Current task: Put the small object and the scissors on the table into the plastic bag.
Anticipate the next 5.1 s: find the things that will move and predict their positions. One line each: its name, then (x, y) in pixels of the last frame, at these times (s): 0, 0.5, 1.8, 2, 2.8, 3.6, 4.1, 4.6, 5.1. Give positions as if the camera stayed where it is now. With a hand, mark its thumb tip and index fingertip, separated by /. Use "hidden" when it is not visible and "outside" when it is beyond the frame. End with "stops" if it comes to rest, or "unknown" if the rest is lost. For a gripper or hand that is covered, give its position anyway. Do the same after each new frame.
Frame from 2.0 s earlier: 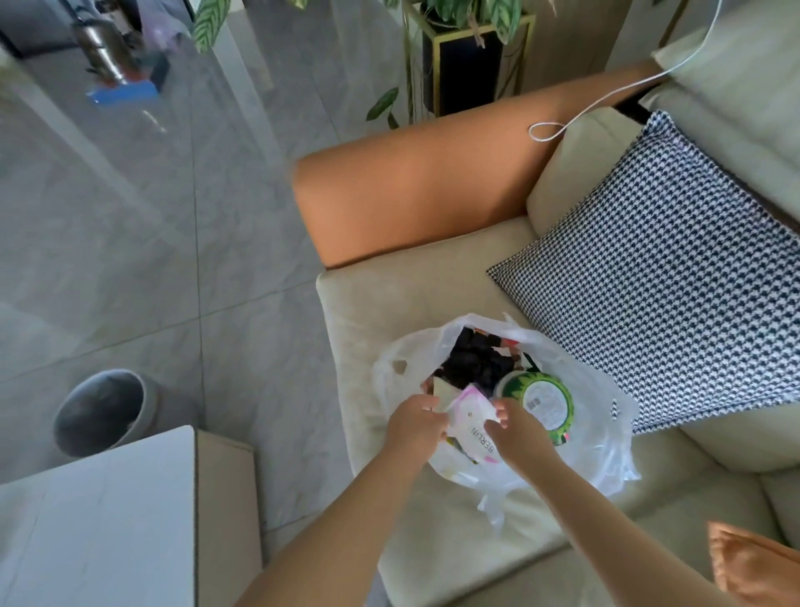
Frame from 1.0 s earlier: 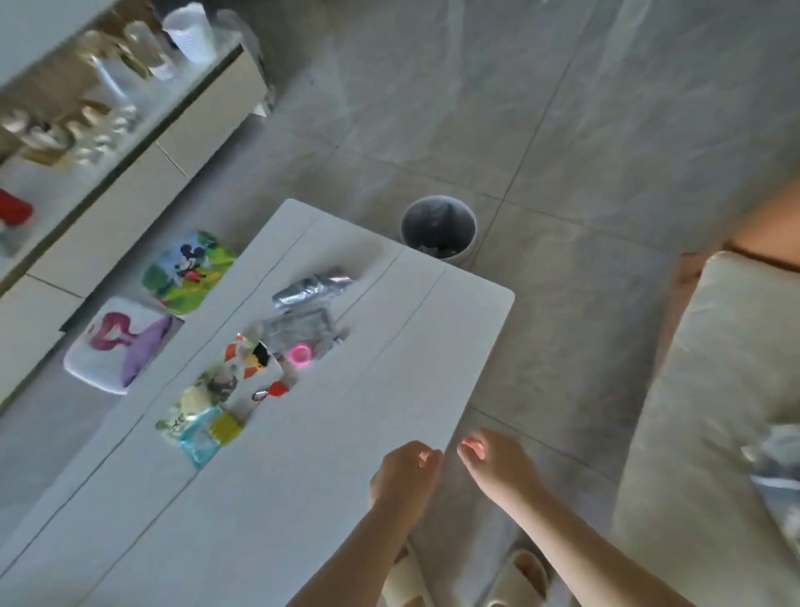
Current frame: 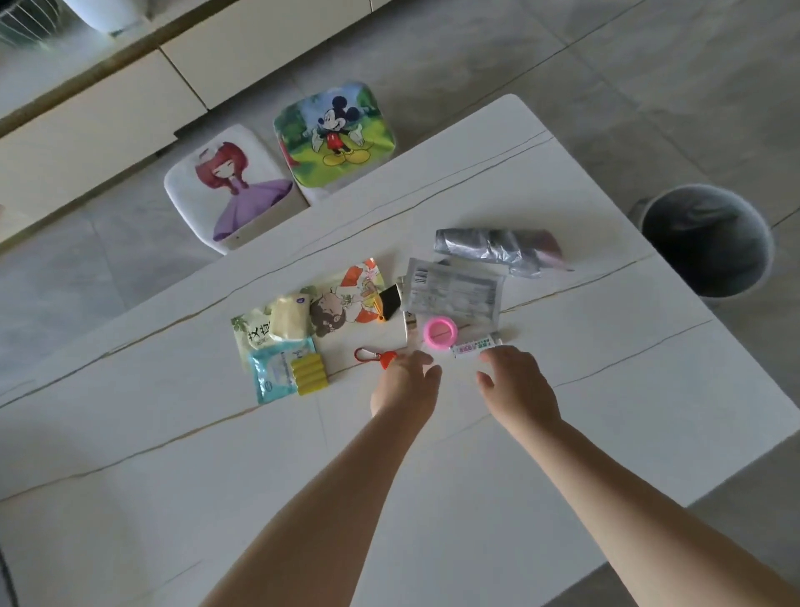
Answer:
pink tape roll: (439, 332) (440, 335) (370, 383) (371, 379) (488, 428) hidden hidden outside outside
small red scissors: (378, 357) (378, 357) hidden hidden (470, 466) hidden hidden hidden hidden
small white tube: (475, 345) (475, 361) (410, 329) (415, 334) (622, 524) hidden hidden hidden hidden
slim white printed packet: (408, 304) (408, 304) (399, 297) (389, 311) (587, 466) hidden hidden outside outside
left hand: (432, 362)/(430, 356) (442, 343)/(429, 318) (365, 385)/(357, 379) (367, 380)/(356, 379) (482, 435)/(479, 409) unknown
right hand: (482, 366)/(483, 350) (486, 386)/(491, 370) (399, 332)/(421, 321) (403, 337)/(408, 330) (560, 498)/(565, 493) unknown

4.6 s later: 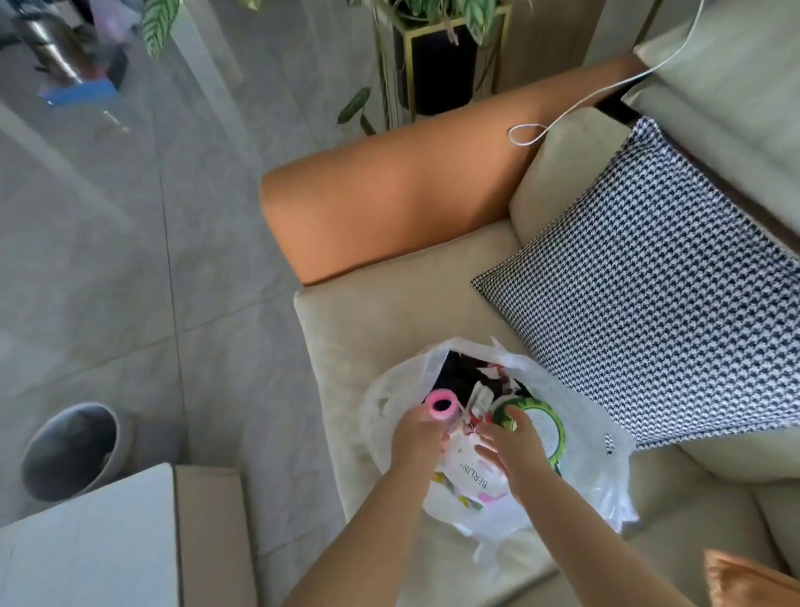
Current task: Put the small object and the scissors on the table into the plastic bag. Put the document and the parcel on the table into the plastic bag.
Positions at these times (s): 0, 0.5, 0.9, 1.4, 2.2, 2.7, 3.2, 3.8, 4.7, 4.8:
flat printed document pouch: outside outside outside outside outside outside outside outside (322, 529) (373, 500)
grey plastic-wrapped parcel: outside outside outside outside outside outside outside outside (415, 549) (474, 527)
left hand: (450, 429)/(451, 418) (371, 513)/(379, 501) outside outside outside outside outside outside (256, 548)/(269, 537) (314, 516)/(323, 498)
right hand: (479, 426)/(493, 405) (407, 496)/(401, 478) outside outside outside outside outside outside (407, 534)/(408, 586) (458, 513)/(466, 548)

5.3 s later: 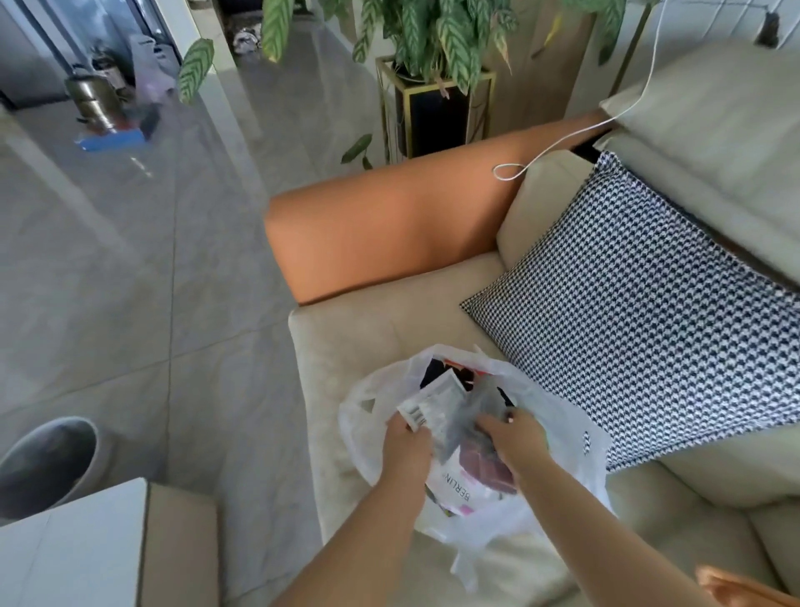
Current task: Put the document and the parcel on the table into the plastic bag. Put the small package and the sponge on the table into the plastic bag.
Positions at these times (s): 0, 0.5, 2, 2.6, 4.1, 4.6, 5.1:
grey plastic-wrapped parcel: (481, 432) (480, 409) hidden hidden hidden hidden hidden
left hand: (421, 434)/(427, 412) (426, 446)/(426, 438) outside outside outside outside outside
right hand: (481, 417)/(484, 422) (469, 431)/(478, 393) outside outside outside outside outside

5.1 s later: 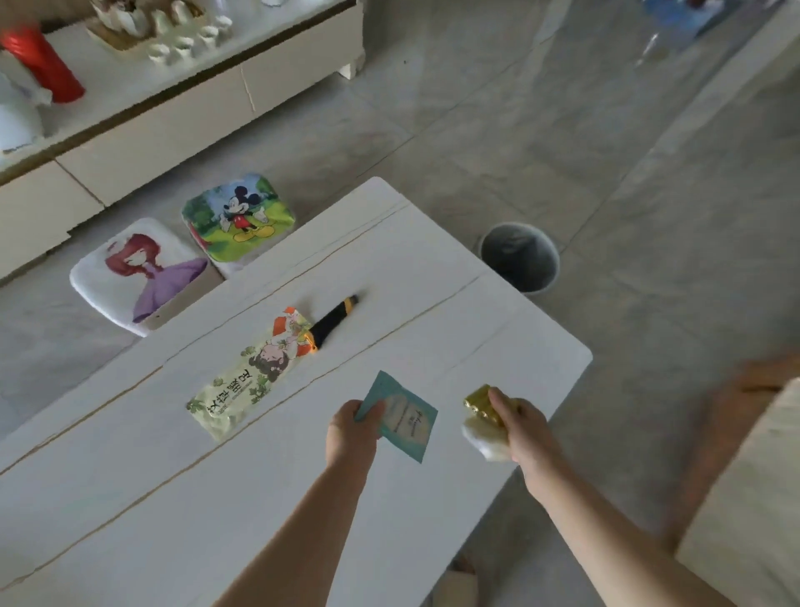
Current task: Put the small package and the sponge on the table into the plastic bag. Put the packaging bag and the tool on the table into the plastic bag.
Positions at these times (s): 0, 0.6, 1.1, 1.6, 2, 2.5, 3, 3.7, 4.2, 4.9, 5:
small teal packet: (399, 415) (724, 507) outside outside outside stops
yellow ribbed pack: (485, 405) outside outside outside outside outside hidden hidden hidden hidden hidden
cream wrapped sponge: (488, 439) outside outside outside outside outside outside outside hidden hidden hidden
left hand: (376, 401)/(381, 412) (745, 489)/(750, 506) outside outside outside outside outside (767, 559)/(732, 547) (492, 403)/(473, 410) (305, 362)/(291, 356) (294, 358)/(279, 346)
right hand: (491, 387)/(488, 412) outside outside outside outside outside outside outside (528, 392)/(522, 389) (354, 340)/(353, 330) (345, 334)/(337, 314)

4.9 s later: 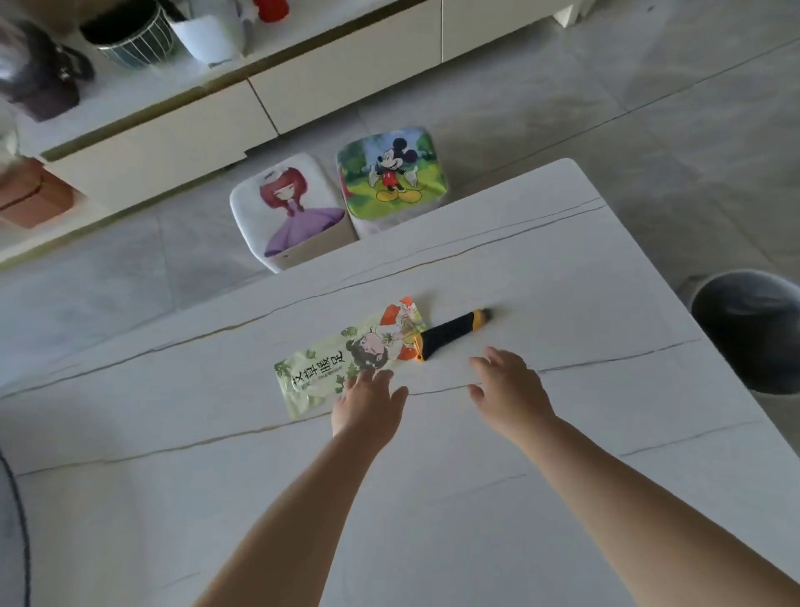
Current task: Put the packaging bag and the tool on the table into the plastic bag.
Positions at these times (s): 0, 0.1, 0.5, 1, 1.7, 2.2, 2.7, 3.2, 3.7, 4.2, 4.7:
long green illustrated packet: (350, 357) (350, 357) (353, 349) (427, 416) hidden hidden hidden hidden hidden hidden hidden
black and orange utility knife: (448, 333) (448, 333) (446, 350) (523, 417) hidden hidden hidden hidden hidden hidden hidden
left hand: (403, 381)/(390, 363) (392, 367)/(381, 342) (371, 359)/(351, 311) (421, 404)/(411, 393) outside unknown
right hand: (472, 379)/(474, 361) (462, 360)/(461, 330) (464, 354)/(447, 337) (526, 401)/(511, 402) outside unknown

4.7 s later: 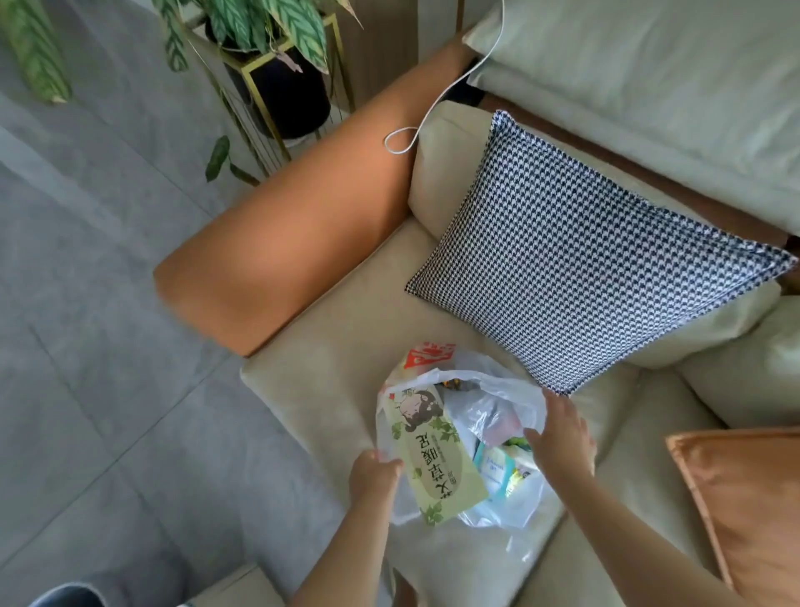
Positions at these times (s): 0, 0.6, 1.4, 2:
white plastic bag: (462, 441) (476, 432) (479, 430) (478, 444)
left hand: (401, 463)/(381, 455) (398, 398)/(396, 376) (382, 388)/(386, 363) (396, 423)/(417, 382)
right hand: (529, 429)/(546, 391) (554, 452)/(567, 405) (589, 383)/(582, 404) (590, 410)/(579, 383)

